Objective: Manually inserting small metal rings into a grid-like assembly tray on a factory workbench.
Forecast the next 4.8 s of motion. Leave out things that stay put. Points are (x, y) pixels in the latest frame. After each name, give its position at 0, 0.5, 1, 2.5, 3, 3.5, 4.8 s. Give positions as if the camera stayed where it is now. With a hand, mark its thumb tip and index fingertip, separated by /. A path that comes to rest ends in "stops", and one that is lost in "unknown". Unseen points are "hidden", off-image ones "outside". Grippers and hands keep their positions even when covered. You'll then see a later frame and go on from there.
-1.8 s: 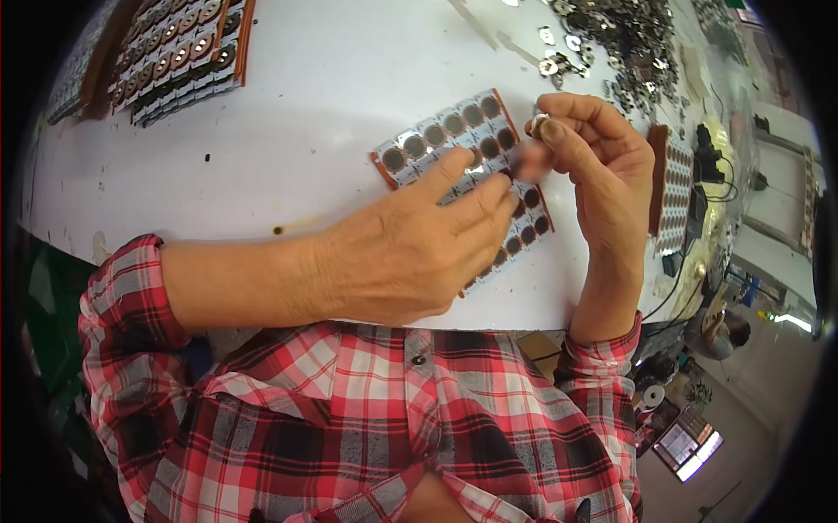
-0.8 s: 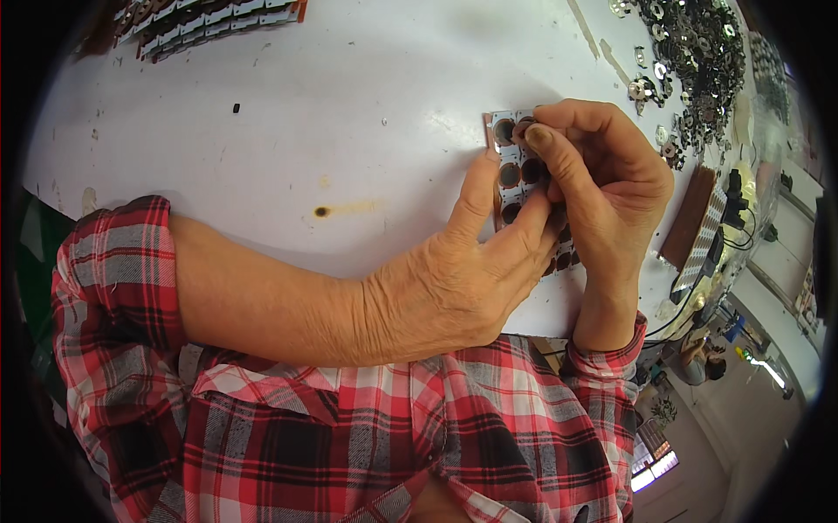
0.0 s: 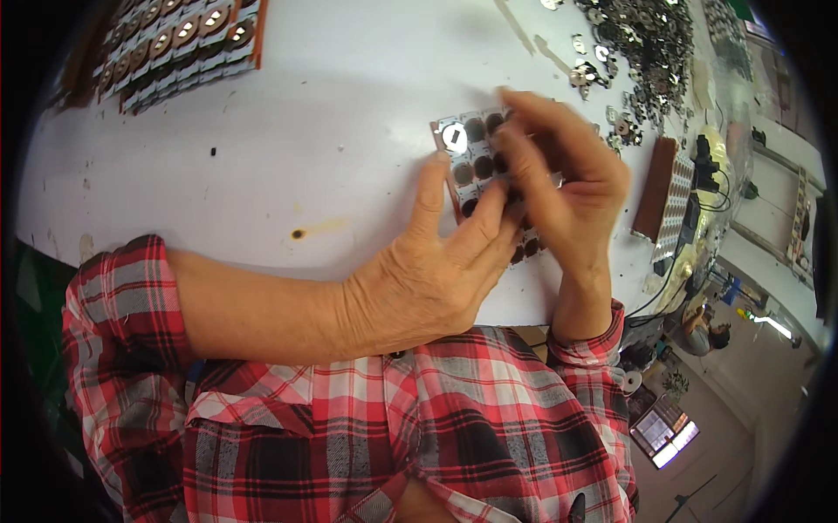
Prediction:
small silver metal ring: hidden (588, 133) (524, 136) (486, 135) (494, 127) stops
small silver metal ring: hidden hidden hidden hidden (583, 83) (585, 105) (513, 123)
right hand: (505, 139)/(501, 109) (593, 133)/(583, 104) (537, 141)/(532, 119) (504, 143)/(494, 125) (586, 94)/(595, 74) (588, 113)/(594, 100) (525, 133)/(522, 113)

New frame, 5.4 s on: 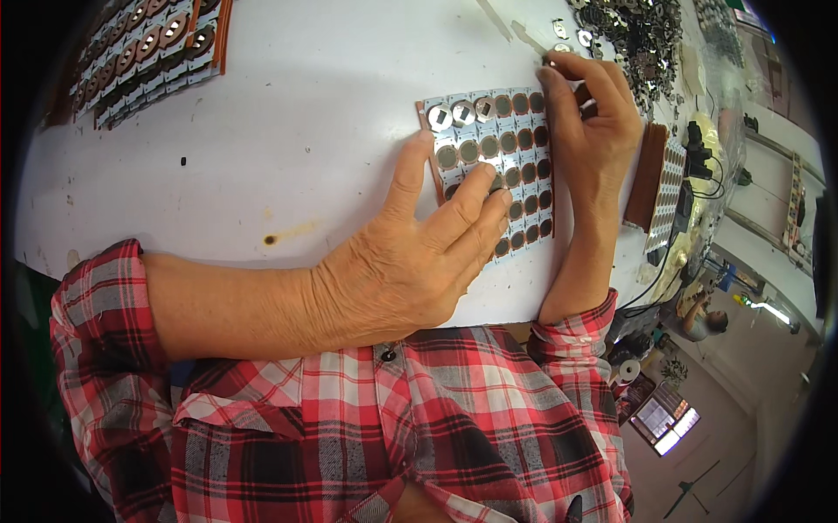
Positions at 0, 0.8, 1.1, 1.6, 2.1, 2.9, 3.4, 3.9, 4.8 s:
small silver metal ring: (549, 63) (531, 109) (505, 119) (475, 120) (474, 99) (501, 98) (529, 127) (513, 111) (504, 109)
left hand: (449, 279)/(485, 224) (507, 137)/(543, 84) (492, 128)/(510, 96) (479, 103)/(495, 85) (460, 76)/(472, 42) (473, 95)/(487, 70) (430, 235)/(469, 197) (459, 226)/(471, 198) (453, 225)/(469, 198)
right hand: (555, 72)/(556, 61) (564, 106)/(545, 86) (551, 112)/(523, 99) (525, 116)/(512, 79) (479, 136)/(502, 101) (503, 114)/(525, 87) (543, 126)/(537, 112) (522, 110)/(515, 101) (585, 112)/(578, 92)

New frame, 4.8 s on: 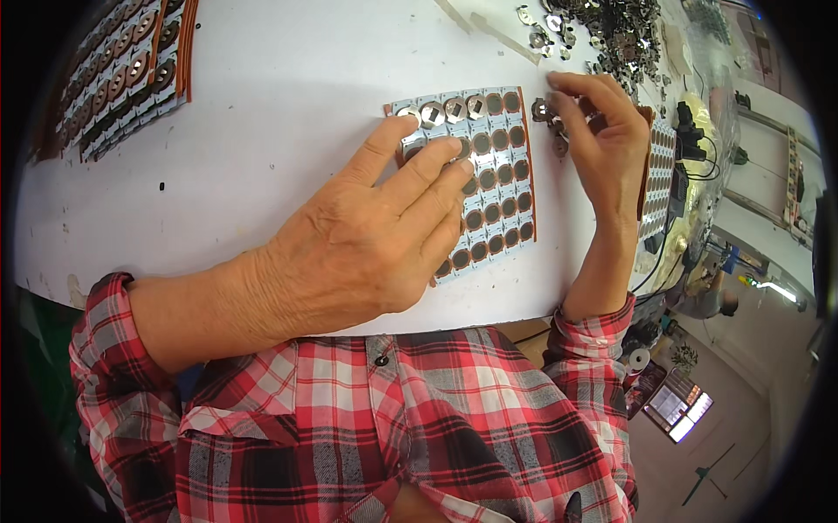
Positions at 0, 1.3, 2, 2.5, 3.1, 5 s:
small silver metal ring: (407, 118) (407, 118) (433, 94) (424, 102) (407, 123) (409, 129)
small silver metal ring: (431, 114) (431, 114) (456, 99) (448, 104) (432, 122) (435, 125)
small silver metal ring: (454, 110) (454, 110) (477, 105) (472, 108) (456, 119) (457, 121)
small silver metal ring: (475, 106) (475, 106) (496, 109) (488, 113) (474, 117) (477, 118)
small silver metal ring: hidden (495, 90) (519, 111) (525, 119) (503, 122) (496, 116)
left hand: (428, 227)/(443, 198) (378, 99)/(409, 72) (426, 232)/(442, 208) (414, 239)/(446, 207) (433, 278)/(466, 205) (418, 304)/(461, 207)
right hand: (563, 99)/(554, 79) (535, 99)/(530, 75) (531, 107)/(524, 91) (539, 113)/(529, 92) (510, 116)/(512, 100) (565, 103)/(556, 91)

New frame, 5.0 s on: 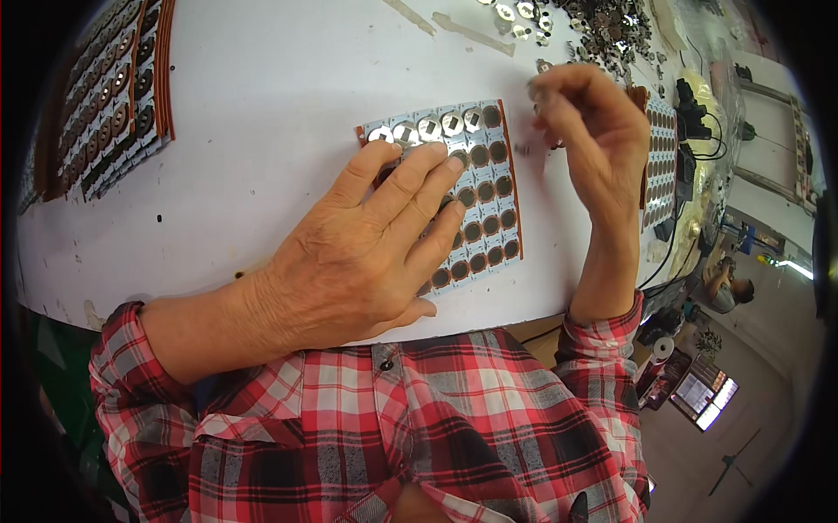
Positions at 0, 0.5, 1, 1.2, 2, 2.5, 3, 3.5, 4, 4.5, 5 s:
small silver metal ring: (354, 223) (354, 223) (354, 223) (354, 223) (354, 223) (366, 270) (420, 213) (403, 206) (401, 204) stops
small silver metal ring: (537, 93) (496, 119) (496, 112) (494, 111) (481, 109) stops
left hand: (414, 312)/(446, 214) (415, 310)/(452, 213) (415, 306)/(454, 209) (415, 304)/(454, 208) (369, 152)/(410, 139) (363, 161)/(381, 160) (382, 162)/(395, 157) (382, 171)/(391, 161) (384, 181)/(393, 164) (385, 179)/(391, 164) (387, 188)/(400, 168)
right hand: (545, 94)/(535, 82) (502, 121)/(495, 102) (506, 119)/(506, 101) (506, 117)/(502, 103) (389, 225)/(382, 206) (395, 264)/(380, 249) (440, 203)/(433, 184) (425, 188)/(422, 171) (427, 188)/(421, 167) (426, 187)/(419, 171) (454, 197)/(443, 177)

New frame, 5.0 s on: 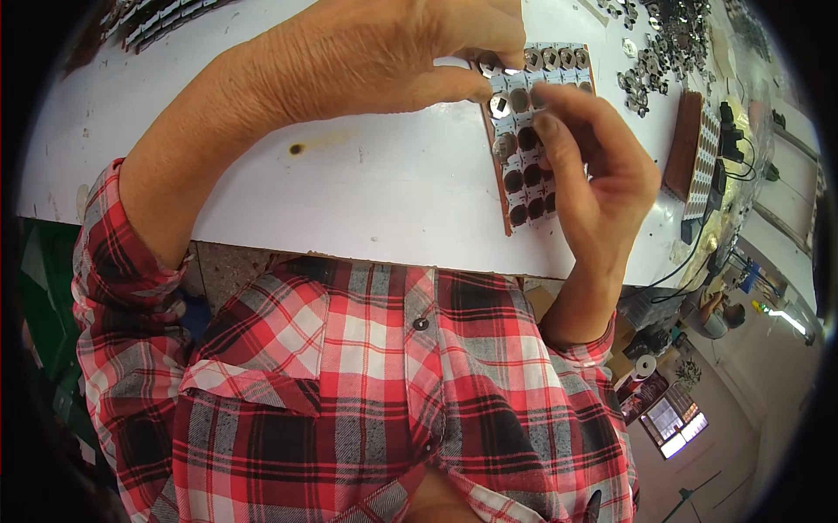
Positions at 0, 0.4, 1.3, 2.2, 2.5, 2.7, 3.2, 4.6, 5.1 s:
small silver metal ring: (504, 146) (517, 152) (550, 101) (530, 112) (526, 112) (520, 105) (516, 102) (511, 94) (511, 94)
small silver metal ring: (614, 135) (614, 135) (614, 135) (614, 135) (614, 135) (614, 135) (614, 135) (543, 98) (536, 100)
left hand: (493, 91)/(525, 69) (490, 92)/(525, 65) (499, 86)/(525, 67) (502, 73)/(521, 56) (510, 76)/(528, 62) (508, 69)/(524, 58) (490, 77)/(539, 67) (517, 83)/(539, 64) (496, 122)/(522, 66)
right hand: (539, 128)/(535, 105) (528, 158)/(524, 134) (556, 110)/(559, 93) (537, 111)/(542, 94) (536, 112)/(540, 98) (528, 110)/(531, 95) (540, 122)/(537, 103) (555, 101)/(554, 80) (543, 107)/(544, 90)

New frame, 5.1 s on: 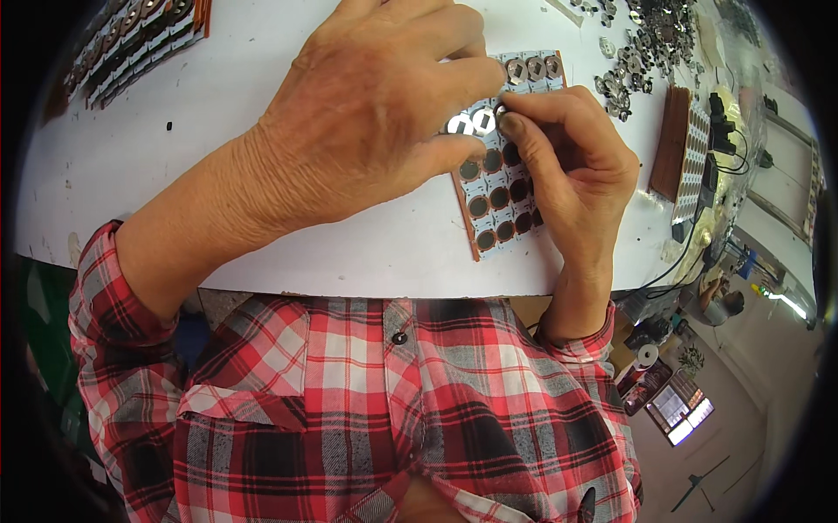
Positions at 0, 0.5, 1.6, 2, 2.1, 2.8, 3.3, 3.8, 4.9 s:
small silver metal ring: hidden (613, 108) (605, 123) (563, 118) (546, 113) (521, 117) (515, 109) stops
small silver metal ring: hidden hidden hidden hidden hidden hidden hidden (598, 108) (543, 113)
left hand: (459, 148)/(483, 85) (441, 124)/(495, 82) (441, 122)/(494, 82) (445, 130)/(482, 75) (446, 137)/(479, 77) (438, 172)/(482, 136) (430, 168)/(485, 134) (424, 164)/(482, 129) (430, 160)/(480, 126)
right hand: (515, 121)/(515, 103) (614, 116)/(619, 102) (609, 136)/(606, 124) (570, 125)/(568, 106) (558, 118)/(558, 97) (528, 121)/(530, 104) (551, 120)/(551, 91) (602, 118)/(606, 111) (551, 117)/(550, 96)

